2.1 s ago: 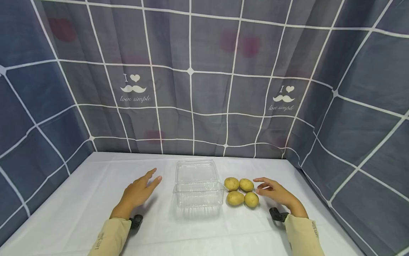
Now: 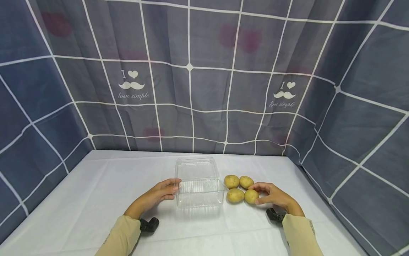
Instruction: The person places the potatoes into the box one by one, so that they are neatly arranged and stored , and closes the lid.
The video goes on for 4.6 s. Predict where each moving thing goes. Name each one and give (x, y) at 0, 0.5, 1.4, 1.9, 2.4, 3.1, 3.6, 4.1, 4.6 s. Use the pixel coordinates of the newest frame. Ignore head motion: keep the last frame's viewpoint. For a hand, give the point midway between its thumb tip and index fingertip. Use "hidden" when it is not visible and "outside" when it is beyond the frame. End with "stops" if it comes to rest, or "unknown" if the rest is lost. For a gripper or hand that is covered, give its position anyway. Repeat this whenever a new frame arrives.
yellow potato: (251, 196) (251, 196) (252, 186) (249, 184) (245, 184) (240, 184) (235, 185) (231, 185) (227, 185)
right hand: (252, 198) (252, 197) (252, 187) (249, 185) (246, 185) (240, 186) (235, 186) (231, 185) (227, 186)

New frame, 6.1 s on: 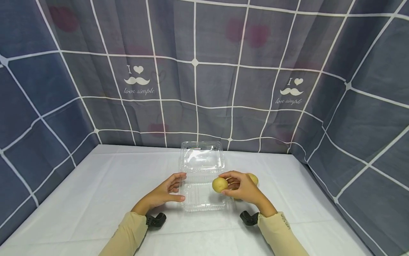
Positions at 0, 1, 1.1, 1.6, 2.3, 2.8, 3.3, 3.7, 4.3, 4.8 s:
yellow potato: (220, 185) (209, 189) (208, 189) (203, 191) (197, 195) (194, 197) stops
right hand: (220, 187) (209, 191) (208, 191) (203, 193) (196, 197) (193, 200) (191, 201) (191, 199) (195, 194) (202, 189)

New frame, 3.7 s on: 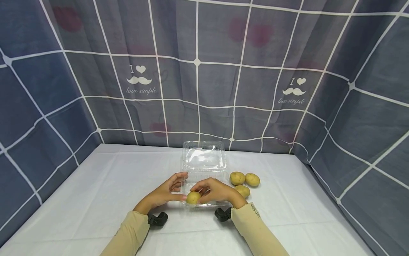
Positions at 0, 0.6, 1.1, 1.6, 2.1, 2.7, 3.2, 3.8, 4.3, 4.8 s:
right hand: (193, 199) (197, 194) (204, 188) (213, 183) (224, 176) (235, 172) (245, 169) (251, 171) (252, 176) (252, 180)

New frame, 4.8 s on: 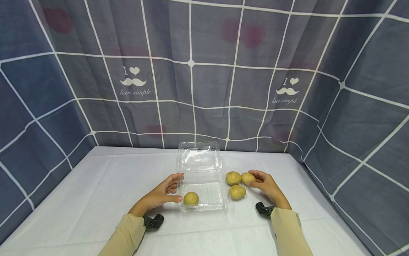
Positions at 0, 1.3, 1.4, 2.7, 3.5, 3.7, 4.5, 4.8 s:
yellow potato: (248, 179) (248, 176) (248, 175) (236, 171) (228, 173) (226, 173) (218, 177) (215, 177)
right hand: (248, 179) (249, 176) (248, 175) (236, 171) (227, 173) (225, 174) (216, 178) (213, 179)

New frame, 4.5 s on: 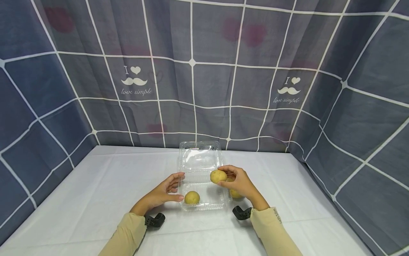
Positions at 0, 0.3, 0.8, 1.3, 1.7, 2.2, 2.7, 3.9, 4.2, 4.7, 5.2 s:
yellow potato: (219, 176) (216, 177) (210, 177) (204, 177) (201, 179) (196, 181) (194, 182) (190, 184) stops
right hand: (217, 178) (214, 178) (209, 178) (203, 178) (199, 180) (195, 182) (193, 183) (189, 187) (189, 186) (190, 186) (192, 186)

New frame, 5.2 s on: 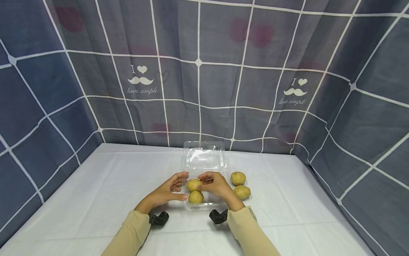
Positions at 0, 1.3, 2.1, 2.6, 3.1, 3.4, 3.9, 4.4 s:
right hand: (196, 185) (214, 183) (229, 186) (236, 188) (240, 188) (241, 190) (241, 192) (241, 194)

